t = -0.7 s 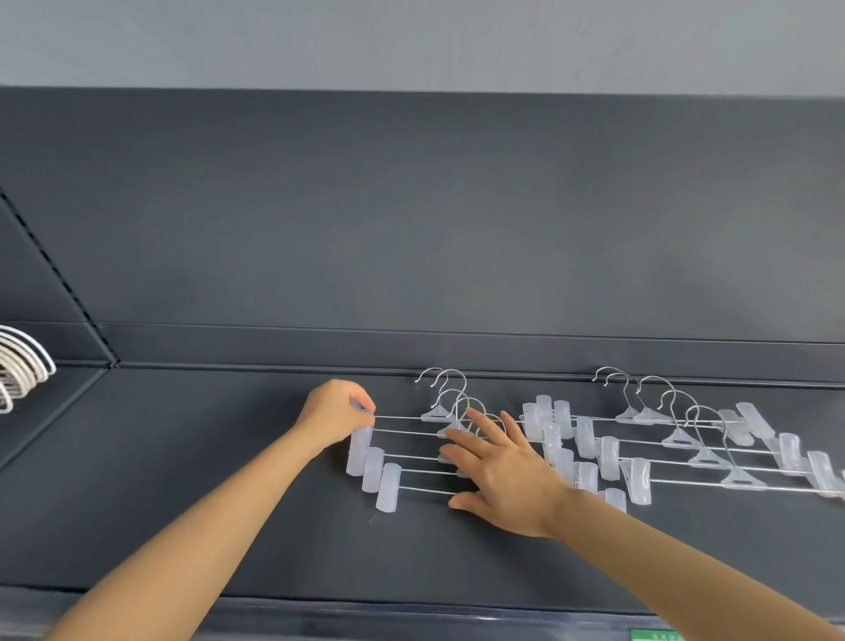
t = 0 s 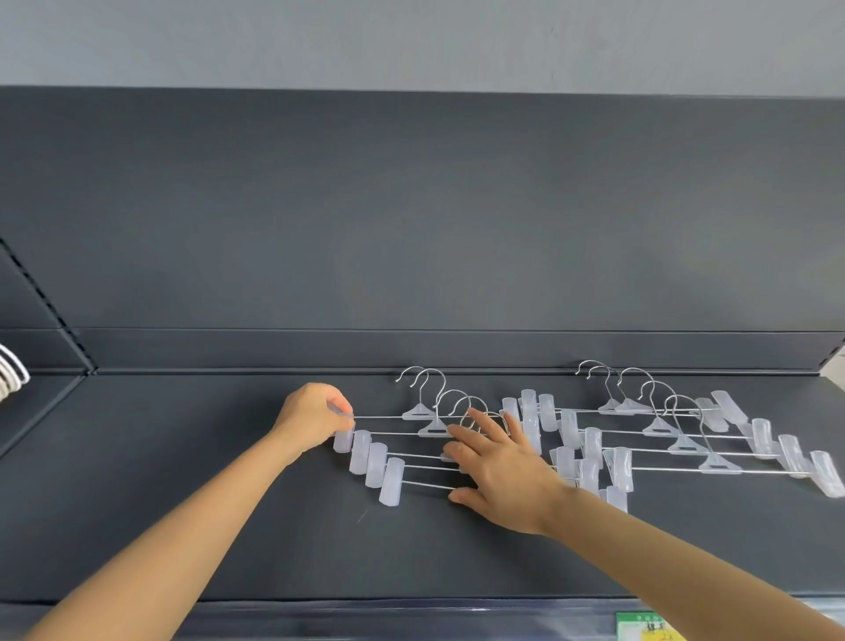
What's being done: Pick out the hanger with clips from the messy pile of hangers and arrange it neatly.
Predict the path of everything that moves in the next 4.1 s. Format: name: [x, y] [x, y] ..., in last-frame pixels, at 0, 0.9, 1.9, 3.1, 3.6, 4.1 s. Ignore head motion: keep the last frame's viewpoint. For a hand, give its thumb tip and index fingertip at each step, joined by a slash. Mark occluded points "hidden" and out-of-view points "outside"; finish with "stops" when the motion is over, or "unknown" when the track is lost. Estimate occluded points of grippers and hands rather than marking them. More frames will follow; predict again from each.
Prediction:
left hand: [345, 421]/[349, 418] [358, 406]/[353, 393] [502, 466]/[475, 396] [411, 430]/[381, 386] [410, 431]/[376, 392] [450, 469]/[415, 393]
right hand: [452, 492]/[451, 452] [451, 492]/[449, 442] [621, 420]/[596, 396] [554, 470]/[532, 431] [520, 480]/[517, 466] [543, 499]/[534, 455]

